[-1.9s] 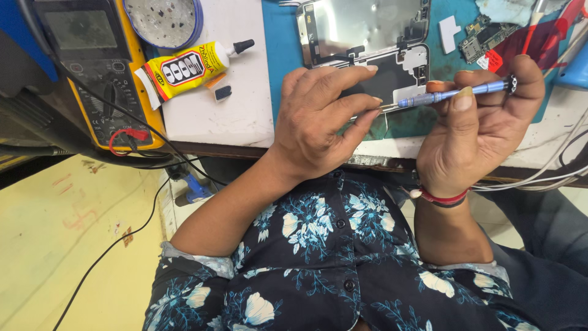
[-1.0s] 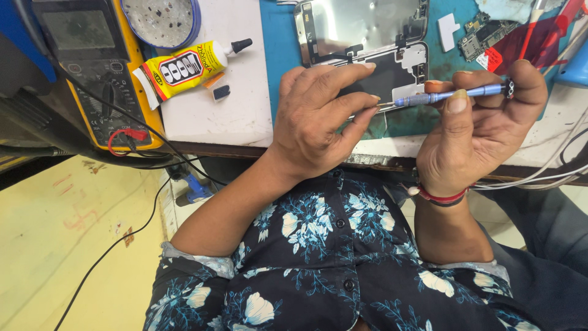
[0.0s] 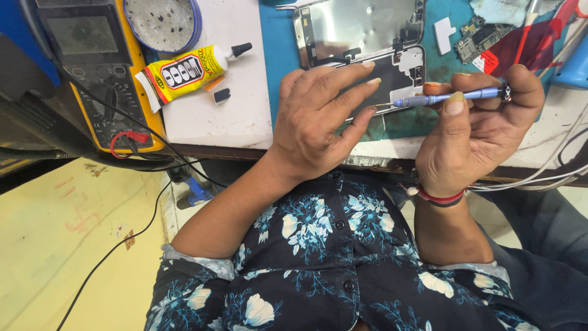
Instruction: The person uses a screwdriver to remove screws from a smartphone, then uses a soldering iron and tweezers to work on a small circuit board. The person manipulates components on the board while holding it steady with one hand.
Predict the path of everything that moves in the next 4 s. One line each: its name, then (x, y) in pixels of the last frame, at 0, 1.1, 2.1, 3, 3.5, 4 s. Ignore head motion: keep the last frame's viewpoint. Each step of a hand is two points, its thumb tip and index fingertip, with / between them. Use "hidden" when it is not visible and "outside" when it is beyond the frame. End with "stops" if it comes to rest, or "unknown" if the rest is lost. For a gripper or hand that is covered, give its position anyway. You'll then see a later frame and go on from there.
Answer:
blue precision screwdriver: (447, 97) (470, 56) (452, 62) (442, 56) (439, 56) (496, 42)
left hand: (366, 112)/(373, 83) (393, 116)/(388, 65) (388, 114)/(386, 64) (391, 111)/(387, 64) (393, 113)/(388, 65) (388, 97)/(379, 39)
right hand: (456, 99)/(513, 78) (466, 59)/(535, 51) (435, 64)/(490, 49) (440, 68)/(458, 56) (431, 62)/(451, 57) (503, 58)/(509, 47)

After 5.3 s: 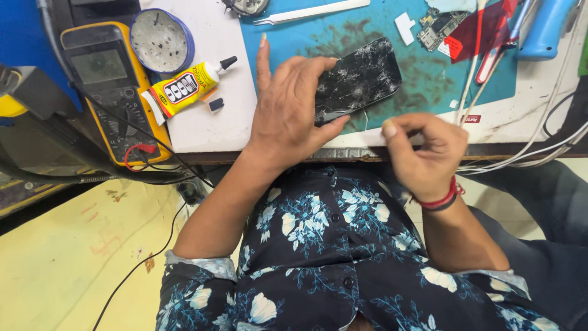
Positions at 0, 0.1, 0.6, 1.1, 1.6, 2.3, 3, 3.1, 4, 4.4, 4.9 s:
smartphone with cracked screen: (351, 83) (353, 79) (367, 99) (369, 103) (363, 111) (344, 102) (367, 102) (369, 105) (371, 129) (429, 138) (512, 140)
left hand: (343, 119)/(329, 61) (345, 116)/(326, 64) (363, 125)/(327, 47) (349, 119)/(351, 92) (342, 124)/(342, 104) (305, 97)/(302, 79) (321, 97)/(300, 58) (351, 150)/(350, 107) (340, 133)/(368, 125) (396, 139)/(416, 129) (439, 154)/(471, 89)
right hand: (390, 121)/(395, 116) (377, 132)/(377, 124) (389, 109)/(396, 88) (340, 136)/(423, 94) (383, 114)/(394, 84) (367, 117)/(372, 103) (398, 114)/(388, 105) (409, 111)/(394, 108) (394, 146)/(410, 115) (443, 140)/(449, 129) (504, 136)/(530, 124)

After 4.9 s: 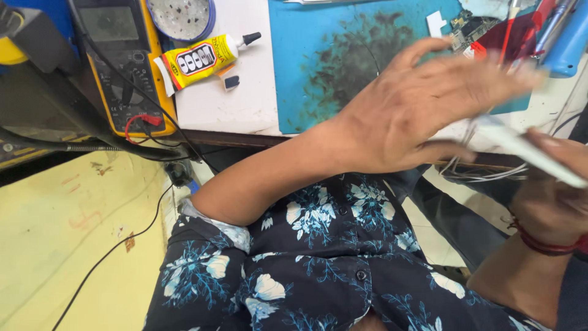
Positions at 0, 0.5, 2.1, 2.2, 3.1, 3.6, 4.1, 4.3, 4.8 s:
small green circuit board: hidden hidden hidden outside (386, 57) (386, 57) (369, 53) (362, 54) (358, 47)
gray soldering iron: hidden hidden hidden hidden (323, 75) (546, 55) (426, 130) (411, 133) (405, 129)
left hand: (466, 157)/(513, 93) (293, 110)/(285, 95) (324, 101)/(319, 79) (259, 66)/(223, 28) (335, 152)/(327, 120) (388, 235)/(406, 219) (338, 86)/(347, 36) (330, 82)/(337, 36) (330, 80)/(337, 35)

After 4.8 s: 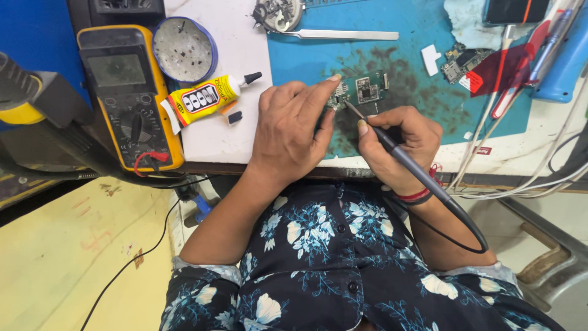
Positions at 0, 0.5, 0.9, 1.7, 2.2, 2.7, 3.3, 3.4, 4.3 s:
small green circuit board: (356, 91) (355, 91) (356, 90) (355, 94) (349, 114) (350, 116) (350, 111) stops
gray soldering iron: (404, 159) (405, 159) (405, 159) (398, 147) (394, 155) (406, 149) (422, 142) (435, 145) (429, 154)
left hand: (330, 115)/(334, 77) (330, 114)/(336, 76) (329, 113)/(335, 75) (326, 115)/(336, 77) (324, 108)/(322, 79) (331, 116)/(330, 107) (333, 131)/(335, 112) stops
right hand: (363, 123)/(374, 121) (364, 122)/(375, 121) (364, 123)/(373, 120) (372, 110)/(383, 86) (363, 125)/(379, 97) (376, 121)/(403, 100) (380, 127)/(393, 113) (389, 125)/(394, 114) (378, 123)/(383, 121)

